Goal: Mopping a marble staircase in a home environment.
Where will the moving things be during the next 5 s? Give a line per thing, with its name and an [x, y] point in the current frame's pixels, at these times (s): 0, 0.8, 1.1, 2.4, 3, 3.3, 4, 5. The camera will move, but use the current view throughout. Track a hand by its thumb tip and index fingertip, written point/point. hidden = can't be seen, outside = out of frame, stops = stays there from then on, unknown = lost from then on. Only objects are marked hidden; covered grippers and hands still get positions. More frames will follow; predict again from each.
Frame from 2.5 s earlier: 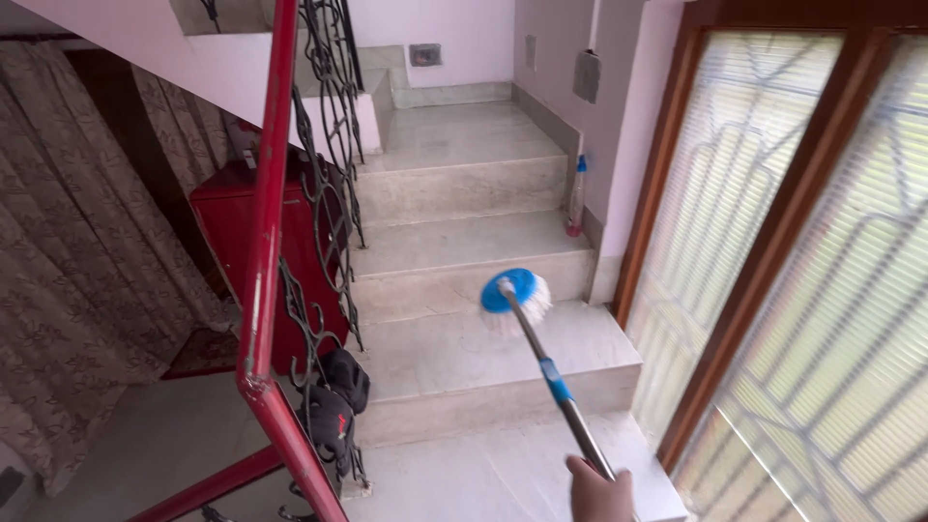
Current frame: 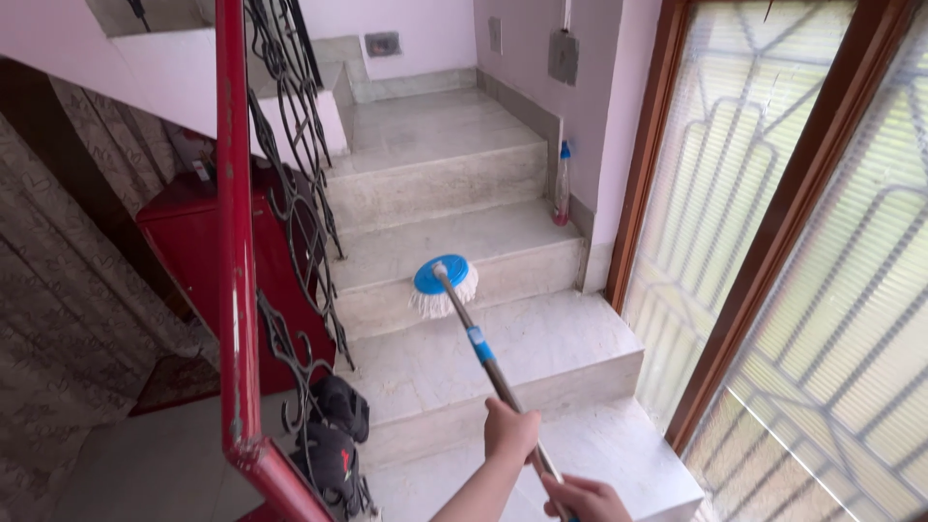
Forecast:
blue spin mop with white strings: [480, 345] [544, 441] [633, 456] [704, 495] [685, 450] [716, 464] [707, 426] [602, 486]
left hand: [534, 414]/[510, 412] [603, 509]/[581, 516] outside outside outside outside outside outside
right hand: [548, 477]/[546, 490] outside outside outside outside outside outside outside

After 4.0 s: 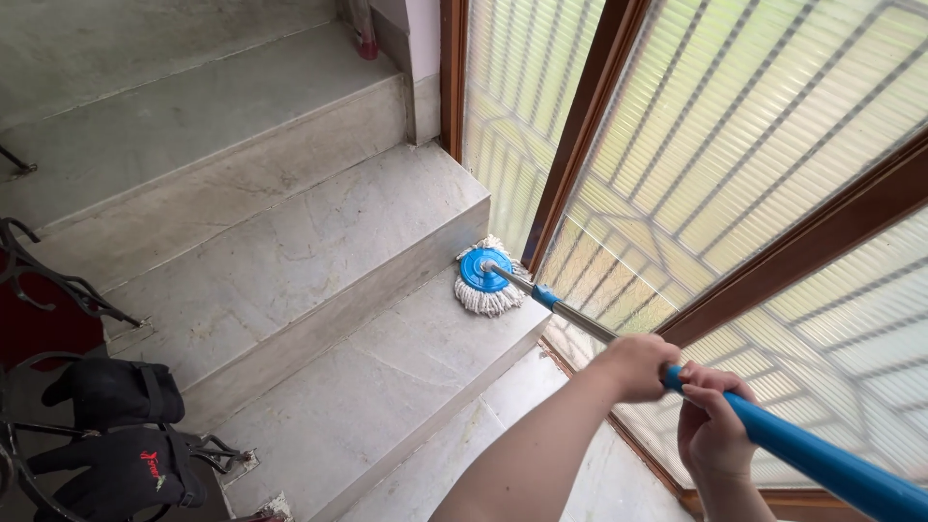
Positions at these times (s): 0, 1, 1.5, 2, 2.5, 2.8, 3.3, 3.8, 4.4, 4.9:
blue spin mop with white strings: [545, 297] [441, 431] outside outside outside [459, 434] [502, 373] [584, 379] [544, 322] [408, 438]
left hand: [669, 379]/[664, 377] [556, 460]/[542, 474] outside [510, 510]/outside [505, 476]/[503, 488] [645, 439]/[619, 448] [642, 409]/[617, 417] [727, 445]/[707, 453] [657, 382]/[642, 390] [540, 471]/[525, 488]
right hand: [691, 388]/[707, 394] outside outside outside [567, 487]/[581, 485] [712, 464]/[727, 467] [683, 455]/[709, 463] [785, 490]/[806, 503] [688, 425]/[700, 417] outside

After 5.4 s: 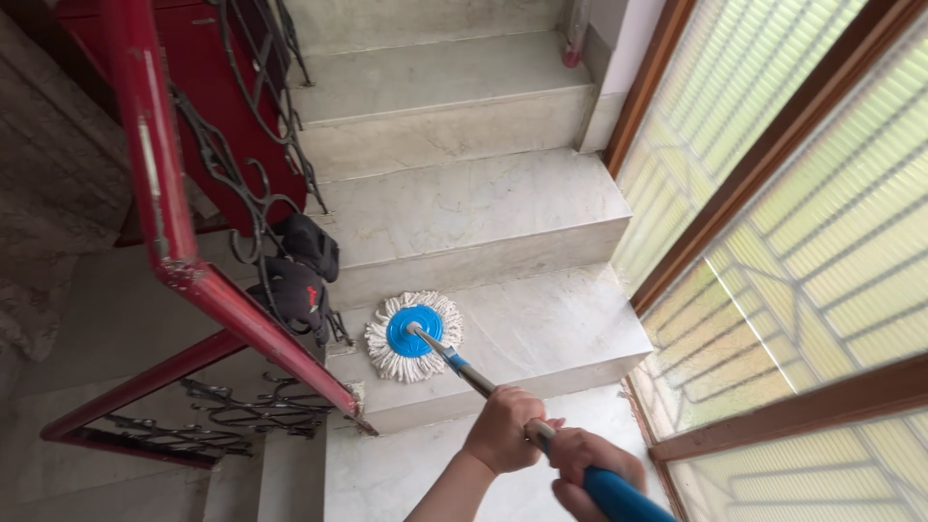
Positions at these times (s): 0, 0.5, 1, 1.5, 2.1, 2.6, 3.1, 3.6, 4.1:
blue spin mop with white strings: [455, 361] [649, 357] [675, 348] [532, 331] [404, 355] [409, 370] [431, 368] [629, 359] [617, 315]
left hand: [560, 422]/[530, 432] [756, 472]/[737, 465] [811, 475]/[783, 468] [646, 392]/[627, 405] [516, 378]/[501, 393] [531, 405]/[514, 425] [552, 397]/[533, 416] [762, 449]/[735, 453] [701, 402]/[685, 405]
right hand: [557, 482]/[583, 484] [788, 520]/outside [856, 517]/outside [668, 450]/[689, 449] [526, 423]/[546, 417] [562, 455]/[582, 452] [587, 457]/[607, 452] [799, 507]/[810, 511] [708, 440]/[721, 444]

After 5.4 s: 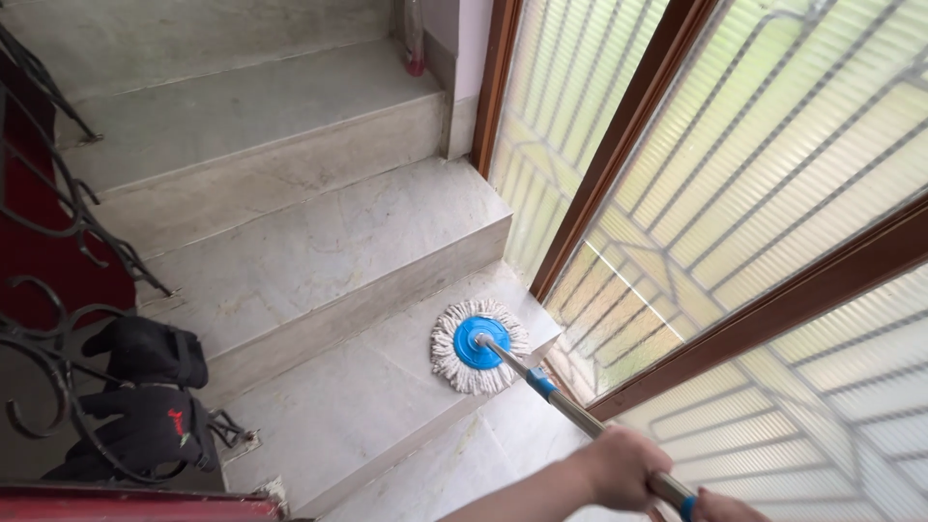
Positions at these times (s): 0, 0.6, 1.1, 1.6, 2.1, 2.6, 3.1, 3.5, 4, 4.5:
blue spin mop with white strings: [539, 383] [558, 372] [547, 320] [463, 377] [293, 490] [388, 440] [430, 406] [456, 418] [465, 426] [467, 433]
left hand: [663, 491]/[650, 480] [667, 484]/[647, 471] [617, 399]/[611, 395] [568, 444]/[549, 456] [422, 500]/outside [519, 450]/[496, 469] [459, 380]/[455, 404] [515, 424]/[523, 432] [503, 433]/[512, 445] [500, 431]/[507, 442]
right hand: [704, 492]/[703, 494] [629, 432]/[638, 432] [613, 410]/[625, 416] [565, 492]/[598, 509] outside [538, 501]/[563, 511] [622, 506]/[594, 480] unknown

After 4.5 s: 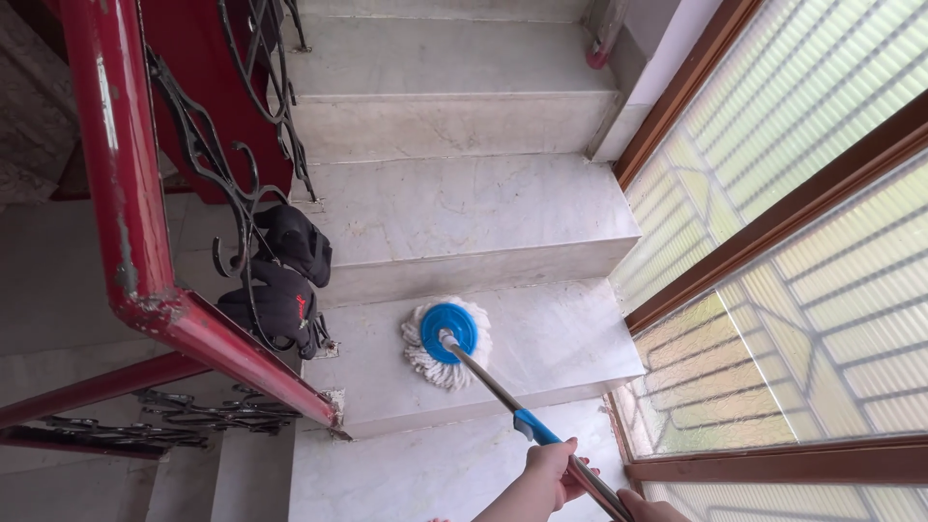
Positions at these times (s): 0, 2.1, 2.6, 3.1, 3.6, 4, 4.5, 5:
blue spin mop with white strings: [535, 428] [558, 365] [439, 353] [584, 373] [688, 360] [628, 356] [447, 359] [504, 359]
left hand: [574, 440]/[577, 453] [586, 363]/[584, 384] [464, 349]/[466, 372] [617, 377]/[612, 394] [719, 380]/[711, 392] [656, 369]/[647, 385] [474, 354]/[473, 373] [529, 360]/[525, 378]

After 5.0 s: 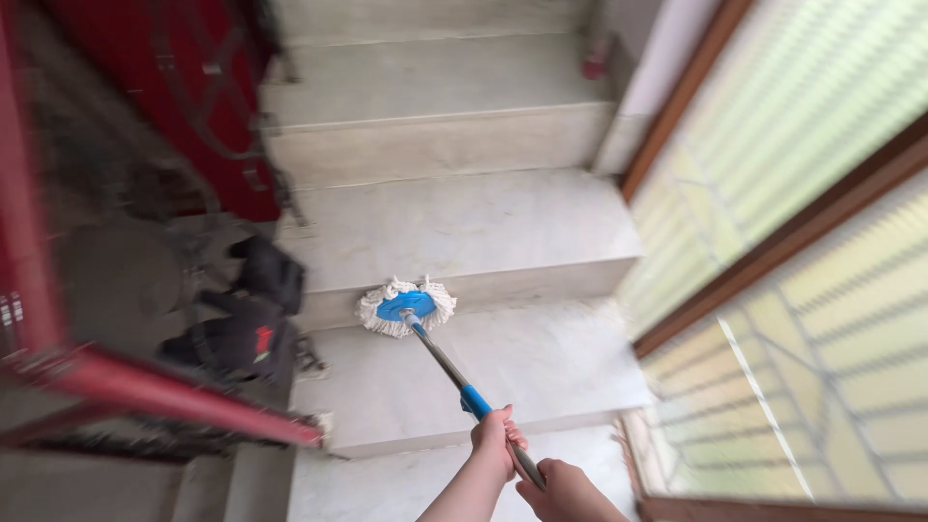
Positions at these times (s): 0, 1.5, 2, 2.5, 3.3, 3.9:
blue spin mop with white strings: [476, 403] [437, 398] [447, 393] [646, 405] [447, 401] [501, 399]
left hand: [508, 403]/[500, 424] [467, 393]/[464, 416] [477, 390]/[472, 413] [678, 417]/[665, 437] [476, 395]/[476, 422] [527, 399]/[522, 423]

